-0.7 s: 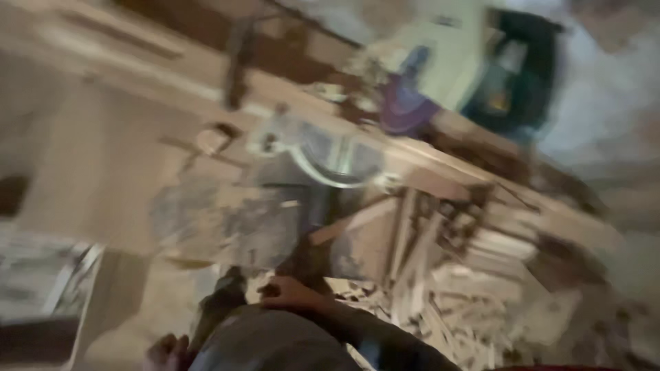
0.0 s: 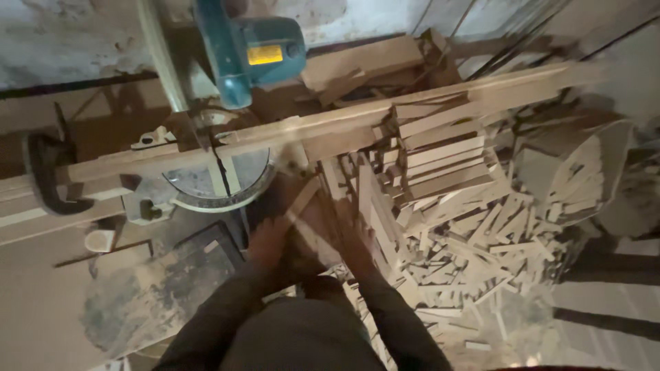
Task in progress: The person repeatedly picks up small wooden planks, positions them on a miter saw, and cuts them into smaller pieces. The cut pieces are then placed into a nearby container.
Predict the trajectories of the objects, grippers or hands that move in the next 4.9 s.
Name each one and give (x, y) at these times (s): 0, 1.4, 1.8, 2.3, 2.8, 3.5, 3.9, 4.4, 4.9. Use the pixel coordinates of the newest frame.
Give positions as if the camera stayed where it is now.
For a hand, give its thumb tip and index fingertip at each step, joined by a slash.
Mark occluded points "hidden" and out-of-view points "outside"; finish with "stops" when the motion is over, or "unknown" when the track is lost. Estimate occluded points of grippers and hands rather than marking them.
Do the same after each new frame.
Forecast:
bundle of small wooden planks: (328, 211) (308, 222) (301, 230) (323, 222) (306, 219) (311, 210) (307, 210) (294, 228) (297, 217)
narrow wooden plank: hidden hidden (371, 189) (353, 197) (340, 201) (368, 205) stops
left hand: (285, 229)/(286, 218) (321, 195)/(318, 201) (309, 233)/(311, 238) (321, 236)/(329, 233) (319, 227)/(322, 214) (326, 235)/(319, 208) (309, 238)/(299, 204) (296, 236)/(295, 211) (303, 247)/(296, 213)
right hand: (335, 230)/(344, 210) (374, 212)/(384, 190) (369, 213)/(386, 190) (336, 226)/(346, 217) (323, 228)/(318, 229) (310, 212)/(315, 199) (293, 226)/(298, 201) (284, 243)/(282, 215) (285, 244)/(284, 210)

